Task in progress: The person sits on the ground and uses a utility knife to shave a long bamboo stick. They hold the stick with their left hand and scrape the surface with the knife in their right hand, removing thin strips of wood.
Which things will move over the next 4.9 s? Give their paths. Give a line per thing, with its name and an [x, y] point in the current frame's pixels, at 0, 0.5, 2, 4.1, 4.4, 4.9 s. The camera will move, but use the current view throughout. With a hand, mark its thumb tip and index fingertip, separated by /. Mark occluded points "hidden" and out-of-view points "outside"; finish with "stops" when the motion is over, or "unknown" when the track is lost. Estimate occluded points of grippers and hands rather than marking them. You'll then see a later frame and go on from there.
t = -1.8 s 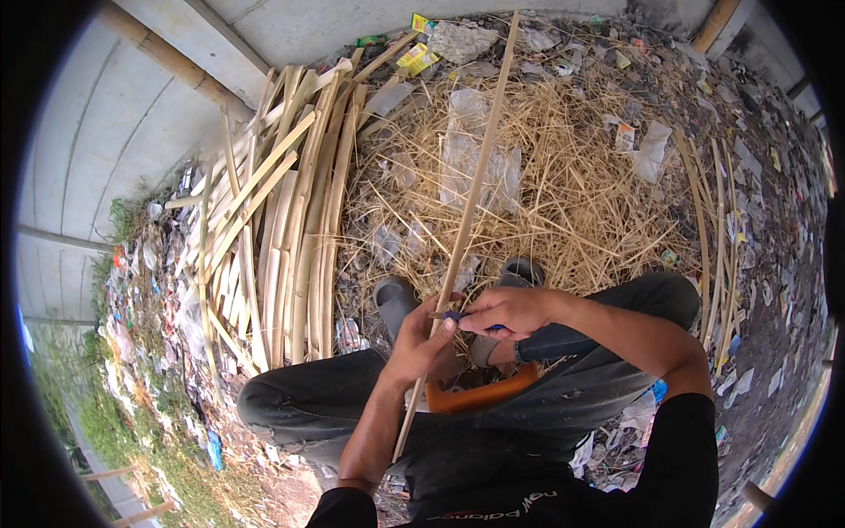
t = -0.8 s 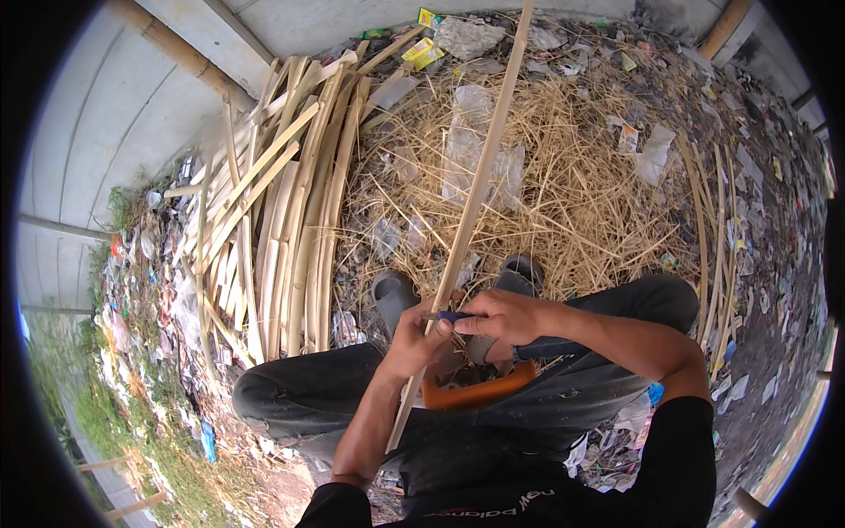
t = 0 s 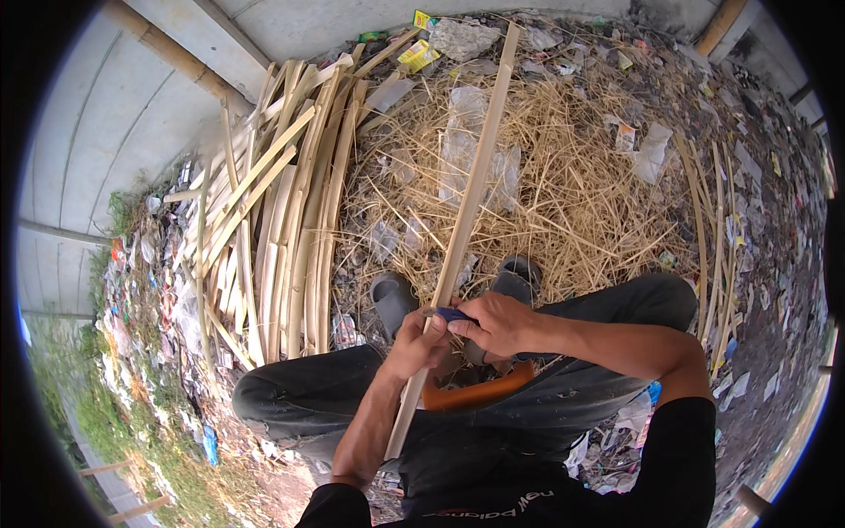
long bamboo strip: [458, 246] [452, 242] [462, 246] [474, 234] [483, 243] [483, 247]
blue utility knife: [454, 314] [457, 311] [460, 312] [492, 239] [520, 185] [522, 179]
left hand: [442, 310]/[452, 324] [433, 311]/[451, 314] [451, 330]/[456, 310] [453, 364]/[459, 307] [457, 364]/[462, 314] [450, 369]/[469, 316]
right hand: [453, 328]/[453, 317] [457, 324]/[457, 311] [460, 314]/[480, 306] [486, 246]/[507, 251] [504, 201]/[526, 214] [507, 191]/[530, 211]

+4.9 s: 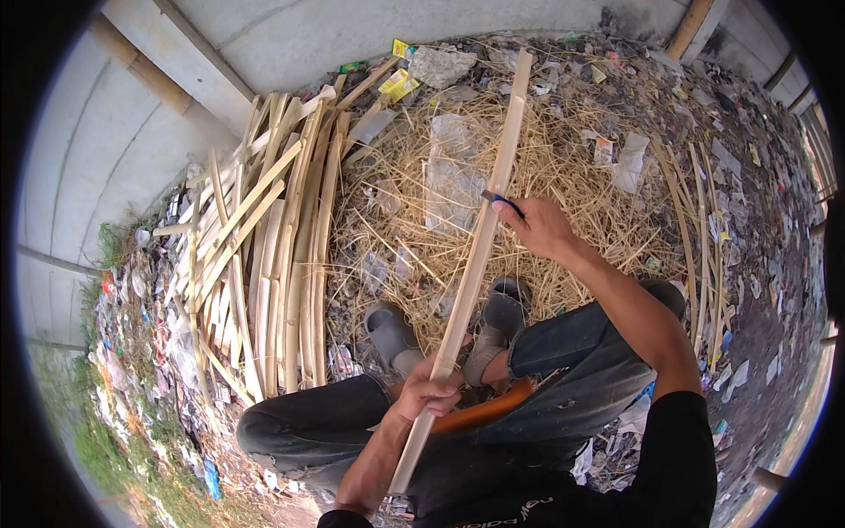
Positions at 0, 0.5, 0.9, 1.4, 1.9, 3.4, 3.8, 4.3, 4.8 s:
long bamboo strip: [473, 272] [494, 290] [491, 266] [463, 268] [438, 279] [474, 262] [418, 268] [442, 281] [491, 265]
blue utility knife: [506, 203] [561, 149] [546, 161] [480, 255] [453, 316] [513, 205] [483, 242] [466, 274] [572, 157]
left hand: [450, 391]/[463, 340] [458, 409]/[473, 357] [455, 403]/[472, 349] [452, 379]/[456, 336] [442, 359]/[441, 336] [448, 372]/[444, 343] [432, 354]/[423, 328] [441, 363]/[435, 338] [455, 385]/[455, 354]
right hand: [492, 216]/[515, 234] [547, 150]/[560, 185] [531, 160]/[537, 184] [457, 275]/[473, 273] [447, 320]/[475, 319] [495, 211]/[522, 235] [468, 255]/[482, 257] [453, 287]/[469, 287] [558, 152]/[570, 187]

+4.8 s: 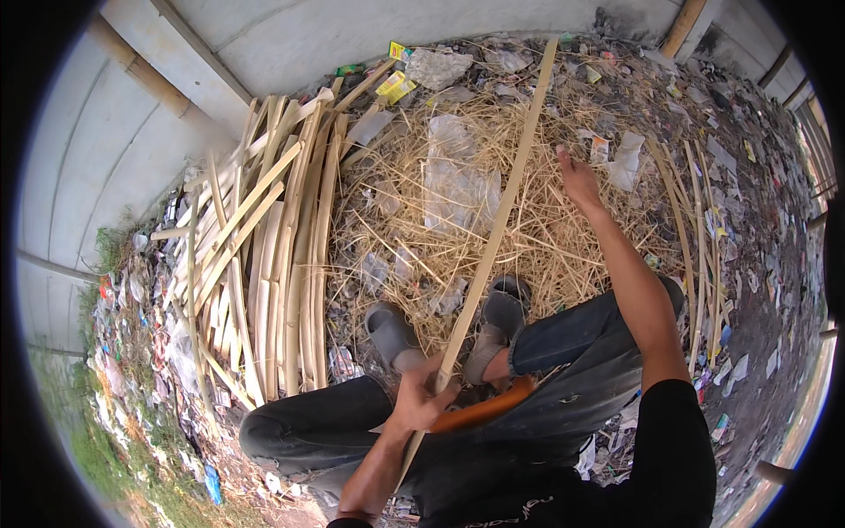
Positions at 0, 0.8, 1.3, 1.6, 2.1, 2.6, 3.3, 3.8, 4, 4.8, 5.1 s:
long bamboo strip: [487, 264] [462, 283] [431, 302] [425, 306] [474, 311] [464, 306] [429, 349] [427, 354] [423, 355] [427, 354] [439, 353]
blue utility knife: [564, 156] [494, 219] [447, 332] [447, 293] [559, 149] [563, 141] [461, 267] [467, 255] [451, 302] [468, 254] [530, 167]
left hand: [456, 384]/[455, 354] [454, 381]/[459, 348] [436, 352]/[432, 318] [433, 353]/[429, 313] [455, 382]/[455, 337] [451, 385]/[448, 335] [438, 346]/[431, 313] [436, 350]/[424, 318] [433, 348]/[416, 315] [439, 354]/[427, 322] [442, 366]/[434, 330]
right hand: [550, 151]/[563, 186] [468, 234]/[476, 243] [440, 341]/[459, 331] [442, 304]/[470, 299] [550, 146]/[561, 177] [546, 133]/[544, 154] [446, 281]/[469, 283] [450, 283]/[477, 283] [443, 315]/[474, 308] [461, 255]/[486, 258] [512, 173]/[536, 202]

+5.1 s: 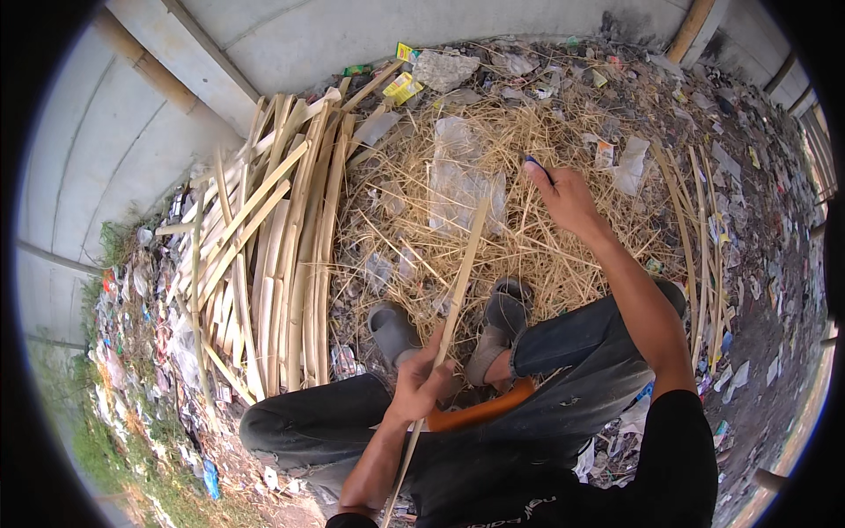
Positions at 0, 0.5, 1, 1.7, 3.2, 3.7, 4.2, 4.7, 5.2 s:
long bamboo strip: [444, 350] [432, 353] [440, 356] [451, 339] [449, 304] [452, 301] [460, 305] stops
blue utility knife: [540, 168] [468, 273] [528, 171] [492, 225] [480, 236] [491, 213] [514, 178] stops
left hand: [446, 362]/[440, 327] [431, 351]/[446, 327] [439, 360]/[451, 335] [454, 361]/[455, 331] [438, 372]/[453, 335] [438, 369]/[453, 333] [449, 373]/[459, 339] [451, 370]/[441, 329] [449, 373]/[438, 330]
right hand: [523, 173]/[545, 203] [458, 282]/[482, 279] [508, 186]/[530, 210] [468, 233]/[479, 246] [476, 233]/[498, 255] [477, 225]/[490, 250] [502, 183]/[521, 216] [507, 180]/[527, 209] [507, 184]/[527, 212]

